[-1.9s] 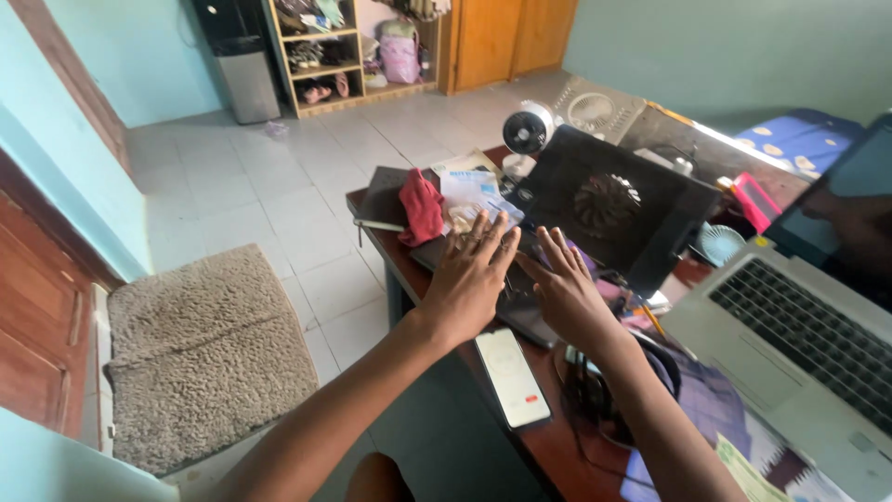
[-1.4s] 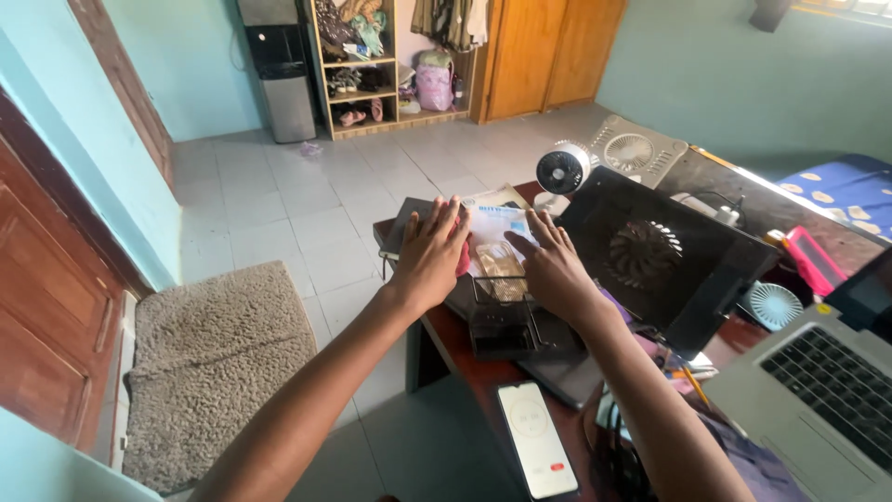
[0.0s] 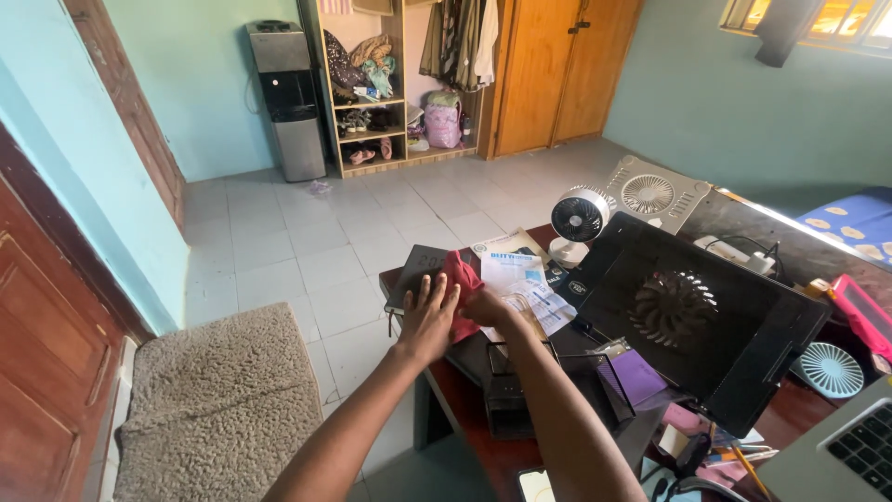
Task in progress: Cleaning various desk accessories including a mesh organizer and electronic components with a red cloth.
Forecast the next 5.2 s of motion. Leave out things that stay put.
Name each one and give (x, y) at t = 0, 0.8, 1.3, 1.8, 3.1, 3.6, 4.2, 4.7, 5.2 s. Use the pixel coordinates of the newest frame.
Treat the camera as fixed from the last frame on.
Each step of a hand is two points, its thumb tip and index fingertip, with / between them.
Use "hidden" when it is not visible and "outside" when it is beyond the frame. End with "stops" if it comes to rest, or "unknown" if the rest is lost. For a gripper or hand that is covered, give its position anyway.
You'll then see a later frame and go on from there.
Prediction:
red cloth: (461, 293) (530, 267) (668, 323) (805, 421) outside outside outside hidden outside
left hand: (446, 325)/(455, 284) (503, 280)/(486, 258) (566, 249)/(557, 248) (713, 252)/(684, 260) outside outside outside outside outside
right hand: (465, 315)/(472, 316) (551, 251)/(544, 205) (716, 291)/(725, 234) outside outside outside unknown

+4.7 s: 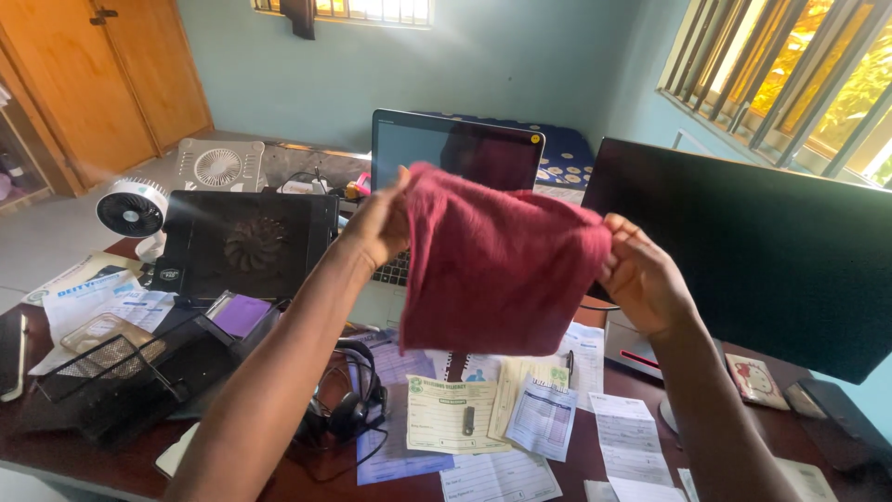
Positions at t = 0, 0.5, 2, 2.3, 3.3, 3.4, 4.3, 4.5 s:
red cloth: (495, 265) (478, 306) (430, 310) (456, 292) (482, 297) (485, 300) (501, 324) (511, 329)
left hand: (402, 168)/(428, 186) (439, 288)/(431, 252) (394, 205)/(407, 192) (386, 219)/(396, 217) (395, 258)/(412, 230) (394, 249)/(410, 230) (420, 249)/(429, 258) (467, 260)/(466, 265)
right hand: (620, 235)/(610, 224) (560, 301)/(554, 263) (534, 319)/(523, 294) (546, 317)/(544, 285) (582, 295)/(586, 282) (586, 294)/(588, 285) (596, 294)/(578, 294) (580, 290)/(569, 289)

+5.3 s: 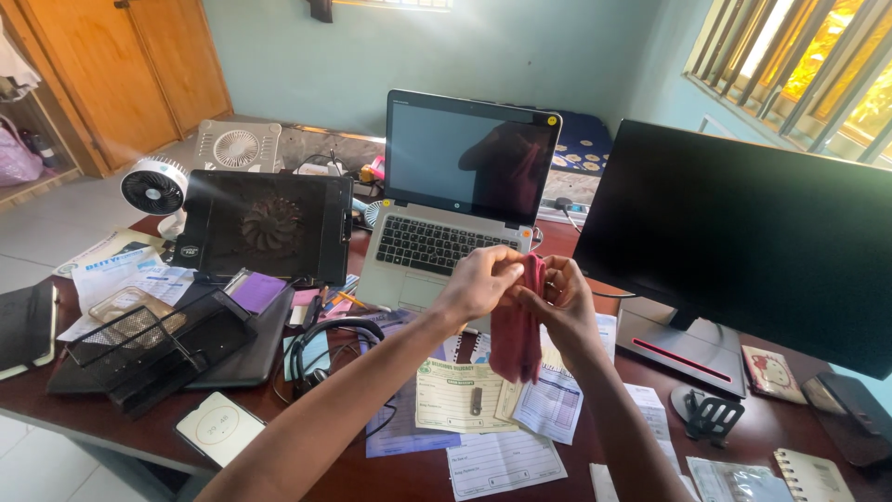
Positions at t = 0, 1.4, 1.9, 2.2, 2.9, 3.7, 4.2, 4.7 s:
red cloth: (516, 328) (467, 289) (479, 312) (477, 315) (438, 330) (401, 358) (502, 394) (579, 492)
left hand: (520, 263)/(523, 262) (469, 270)/(457, 274) (479, 284)/(474, 297) (475, 288)/(462, 280) (441, 303)/(433, 281) (383, 336)/(388, 294) (468, 396)/(468, 354) (541, 487)/(526, 459)
right hand: (517, 290)/(534, 265) (504, 319)/(507, 302) (495, 311)/(482, 299) (490, 321)/(486, 308) (448, 332)/(453, 304) (422, 347)/(420, 334) (532, 412)/(535, 367) (619, 496)/(629, 465)

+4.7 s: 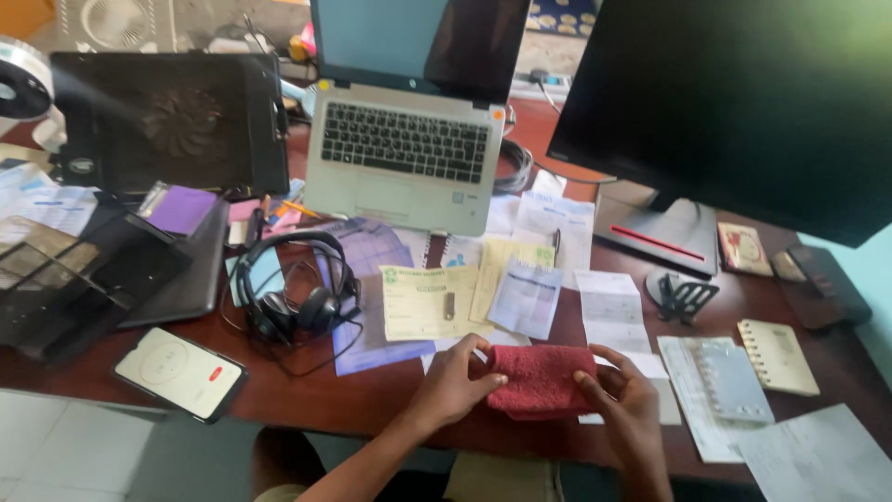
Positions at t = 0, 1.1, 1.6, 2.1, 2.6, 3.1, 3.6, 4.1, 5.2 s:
red cloth: (541, 379) (496, 339) (465, 356) stops
black mesh desk organizer: (77, 290) (77, 290) (77, 290) (38, 287) (92, 276) (72, 269) (165, 230) (333, 227) (389, 242)
left hand: (504, 378)/(489, 354) (496, 422)/(495, 355) (247, 306)/(207, 252) outside (12, 311)/outside outside (56, 272)/outside (244, 279)/(182, 240) (303, 245)/(289, 217)
right hand: (579, 377)/(589, 347) (504, 390)/(515, 345) (391, 303)/(394, 243) (150, 249)/(144, 195) (141, 253)/(148, 237) (128, 240)/(128, 217) (235, 208)/(233, 180) (394, 243)/(399, 213) (467, 262)/(478, 236)

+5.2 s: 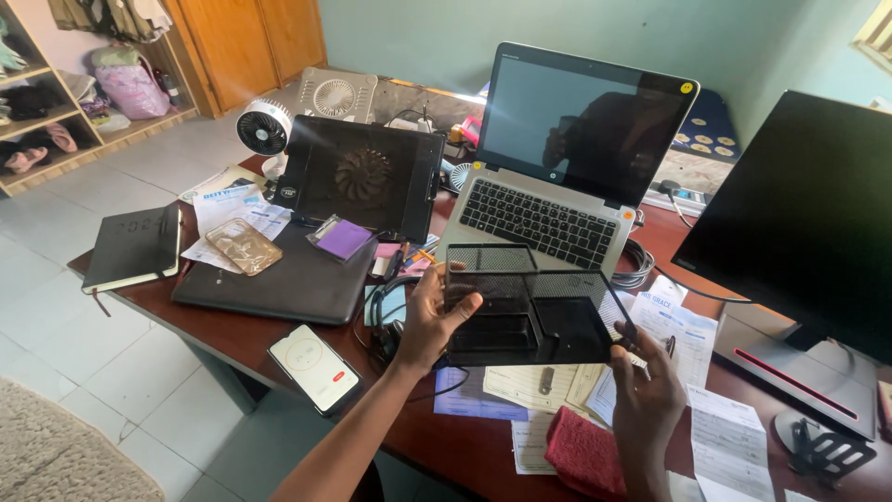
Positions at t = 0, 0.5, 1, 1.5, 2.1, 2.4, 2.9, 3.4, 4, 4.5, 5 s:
red cloth: (583, 450) (583, 450) (583, 450) (573, 440) (586, 436) (572, 392) (509, 306) (539, 274) (556, 314) (517, 346) (568, 285)
black mesh desk organizer: (527, 312) (530, 275) (500, 254) (495, 251) (500, 254) (503, 254) (548, 282) (524, 306) (538, 304) (541, 292) (539, 326)
left hand: (478, 296)/(468, 270) (468, 289)/(492, 294) (456, 289)/(487, 289) (455, 286)/(485, 289) (458, 290)/(489, 287) (469, 290)/(502, 289) (489, 326)/(522, 327) (486, 324)/(515, 325) (492, 326)/(540, 337) (485, 326)/(527, 333) (495, 334)/(539, 347)
right hand: (615, 350)/(628, 329) (624, 362)/(629, 335) (615, 392)/(614, 373) (568, 477)/(578, 415) (589, 462)/(594, 427) (564, 420)/(583, 386) (511, 322)/(514, 305) (517, 319)/(548, 269) (573, 342)/(565, 323) (528, 389)/(518, 350) (560, 317)/(564, 296)

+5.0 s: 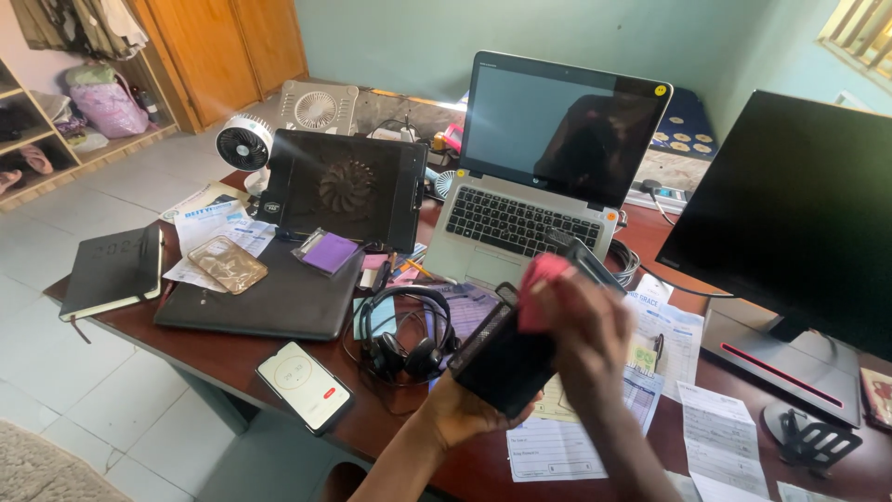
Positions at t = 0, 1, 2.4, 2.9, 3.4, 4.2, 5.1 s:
red cloth: (545, 290) (554, 293) (602, 331) (548, 407) (556, 381) (542, 400) (536, 406)
black mesh desk organizer: (521, 332) (521, 330) (563, 322) (545, 294) (555, 316) (552, 327) (557, 341)
left hand: (480, 342)/(523, 352) (478, 338)/(521, 348) (511, 345)/(546, 355) (510, 328)/(539, 331) (522, 351)/(515, 332) (520, 361)/(513, 337) (519, 371)/(522, 347)
right hand: (541, 322)/(542, 301) (538, 324)/(540, 309) (605, 357)/(602, 329) (540, 431)/(543, 399) (551, 408)/(544, 385) (544, 427)/(534, 396) (540, 441)/(526, 401)

